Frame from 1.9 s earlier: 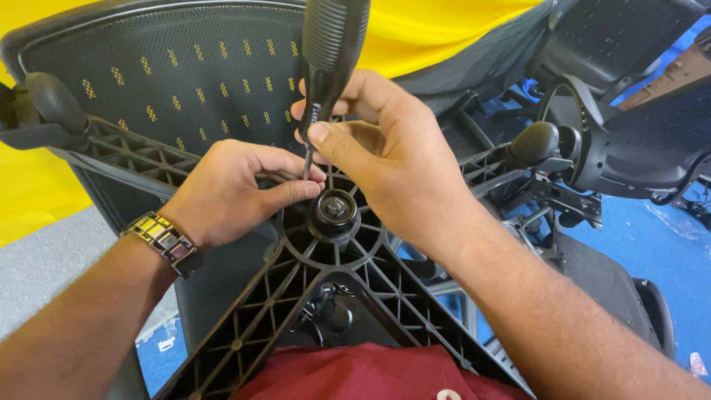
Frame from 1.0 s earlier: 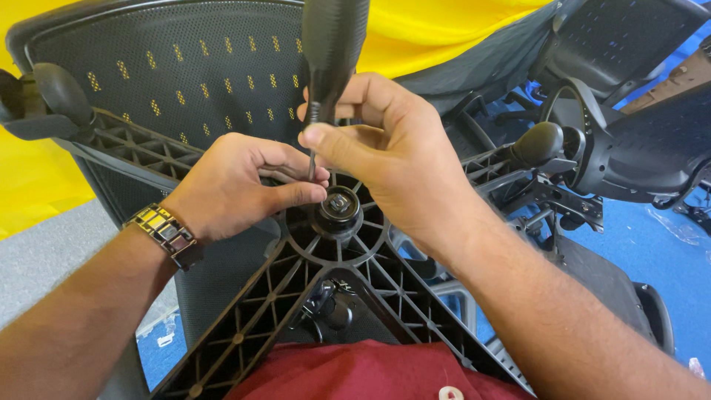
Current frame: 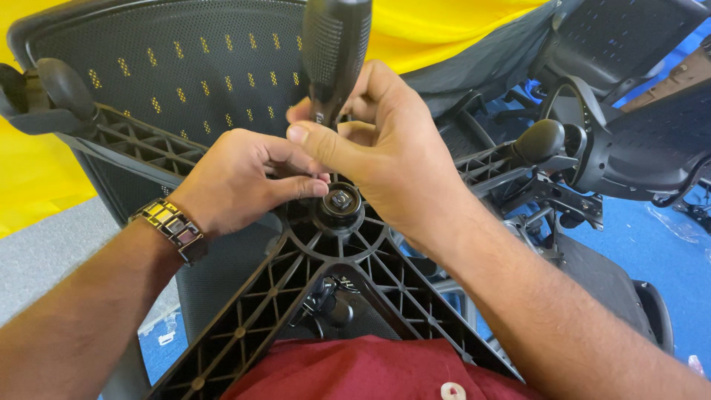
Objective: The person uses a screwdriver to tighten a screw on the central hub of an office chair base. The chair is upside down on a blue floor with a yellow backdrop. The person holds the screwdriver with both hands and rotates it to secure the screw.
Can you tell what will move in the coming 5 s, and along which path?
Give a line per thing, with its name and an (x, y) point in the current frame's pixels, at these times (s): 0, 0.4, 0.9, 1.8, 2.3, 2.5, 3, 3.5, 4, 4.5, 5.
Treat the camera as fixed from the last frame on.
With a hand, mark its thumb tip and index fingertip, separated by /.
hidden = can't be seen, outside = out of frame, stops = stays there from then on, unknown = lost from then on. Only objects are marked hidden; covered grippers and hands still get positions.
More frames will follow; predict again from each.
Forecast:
black-handled screwdriver: (331, 78) (326, 77) (316, 75) (325, 75) (330, 76) (327, 78) (333, 71) (318, 72) (315, 71) (329, 72) (329, 75)
right hand: (297, 132)/(314, 96) (295, 135)/(308, 100) (315, 141)/(313, 112) (322, 137)/(308, 103) (309, 134)/(328, 114) (313, 143)/(311, 106) (331, 139)/(319, 100) (323, 134)/(316, 100) (304, 131)/(297, 95) (303, 127)/(301, 102) (298, 120)/(316, 93)

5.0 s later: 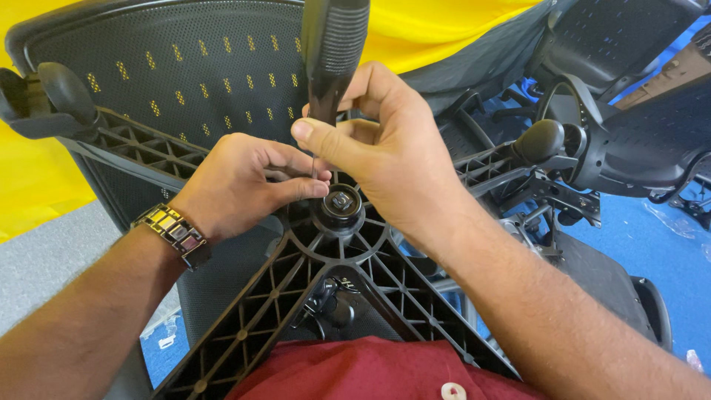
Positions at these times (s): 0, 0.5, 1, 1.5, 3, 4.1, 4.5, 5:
right hand: (300, 123)/(316, 96) (310, 133)/(316, 98) (330, 138)/(317, 108) (314, 122)/(304, 84) (305, 126)/(307, 94) (324, 129)/(303, 89) (321, 134)/(303, 95) (319, 123)/(305, 93)

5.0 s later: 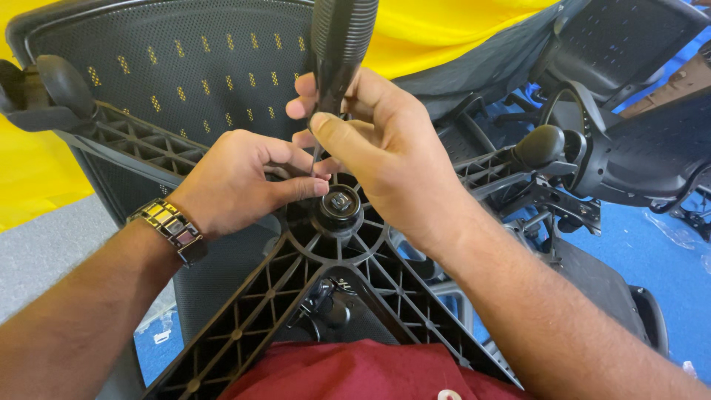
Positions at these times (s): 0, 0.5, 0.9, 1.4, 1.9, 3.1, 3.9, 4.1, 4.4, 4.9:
black-handled screwdriver: (336, 73) (326, 75) (322, 77) (329, 74) (320, 74) (352, 80) (337, 77) (333, 74) (347, 77) (334, 78)
right hand: (322, 125)/(309, 95) (304, 125)/(322, 101) (297, 129)/(321, 105) (309, 128)/(315, 96) (327, 137)/(314, 103) (309, 131)/(311, 95) (310, 131)/(334, 106) (326, 137)/(319, 99) (311, 129)/(330, 96) (309, 134)/(305, 85)

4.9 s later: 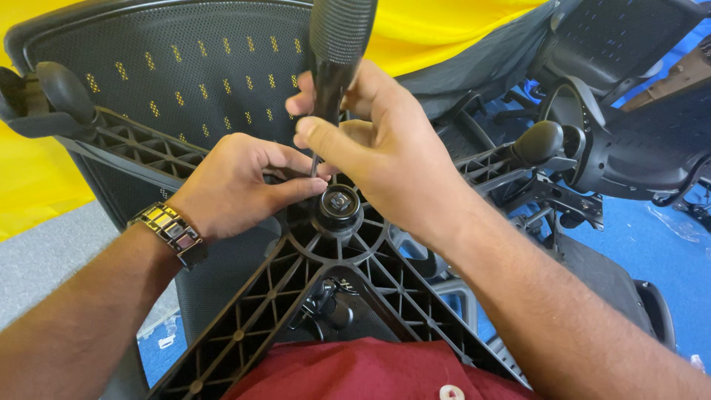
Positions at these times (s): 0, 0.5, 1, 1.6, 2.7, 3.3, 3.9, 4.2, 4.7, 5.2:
right hand: (308, 131)/(305, 83) (325, 137)/(312, 97) (324, 136)/(313, 100) (304, 134)/(317, 102) (320, 126)/(309, 86) (309, 122)/(327, 95) (323, 126)/(309, 86) (307, 127)/(310, 92) (325, 128)/(312, 87) (316, 122)/(310, 89)

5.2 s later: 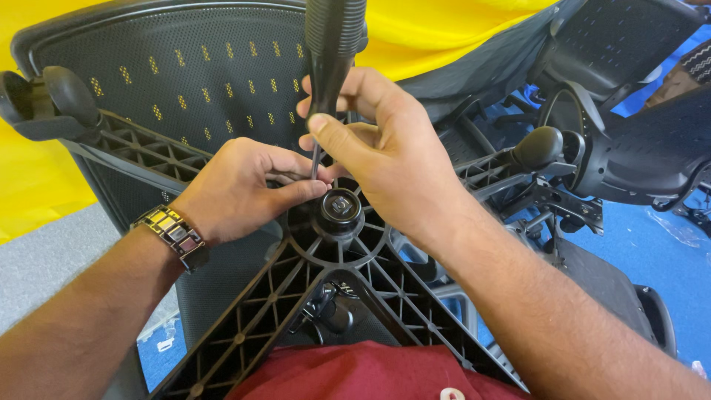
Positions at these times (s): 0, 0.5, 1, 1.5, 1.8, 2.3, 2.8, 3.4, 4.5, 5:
black-handled screwdriver: (329, 76) (331, 75) (337, 80) (337, 74) (345, 76) (324, 71) (342, 78) (347, 80) (301, 71) (278, 94)
left hand: (318, 192)/(326, 177) (319, 189)/(326, 179) (321, 194)/(325, 184) (317, 192)/(322, 182) (318, 194)/(326, 181) (316, 190)/(320, 177) (320, 197)/(323, 179) (309, 194)/(310, 173) (281, 217)/(275, 203) (281, 217)/(275, 198)
right hand: (316, 124)/(310, 91) (304, 117)/(323, 96) (308, 124)/(321, 89) (312, 125)/(316, 88) (304, 122)/(311, 97) (315, 120)/(312, 94) (310, 123)/(328, 94) (324, 124)/(316, 92) (291, 122)/(276, 62) (279, 147)/(258, 101)

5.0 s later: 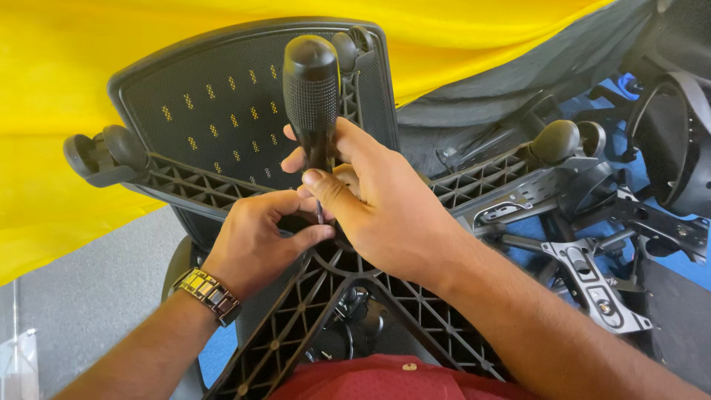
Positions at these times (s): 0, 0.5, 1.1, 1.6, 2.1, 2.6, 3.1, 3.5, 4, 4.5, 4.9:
black-handled screwdriver: (315, 124) (313, 117) (319, 114) (313, 116) (309, 113) (317, 118) (325, 113) (329, 111) (332, 112) (343, 116) (342, 113)
left hand: (327, 233)/(322, 216) (327, 231)/(322, 214) (329, 227)/(325, 213) (329, 224)/(328, 208) (327, 225)/(324, 213) (334, 228)/(324, 215) (335, 224)/(343, 214) (332, 225)/(340, 215) (331, 226)/(339, 212) (331, 230)/(335, 219) (331, 229)/(338, 220)
right hand: (312, 179)/(294, 138) (309, 176)/(298, 152) (303, 180)/(310, 149) (315, 176)/(305, 140) (309, 177)/(295, 144) (311, 180)/(300, 151) (316, 167)/(309, 142) (326, 166)/(312, 133) (325, 168)/(313, 143) (320, 167)/(316, 134) (327, 166)/(324, 140)

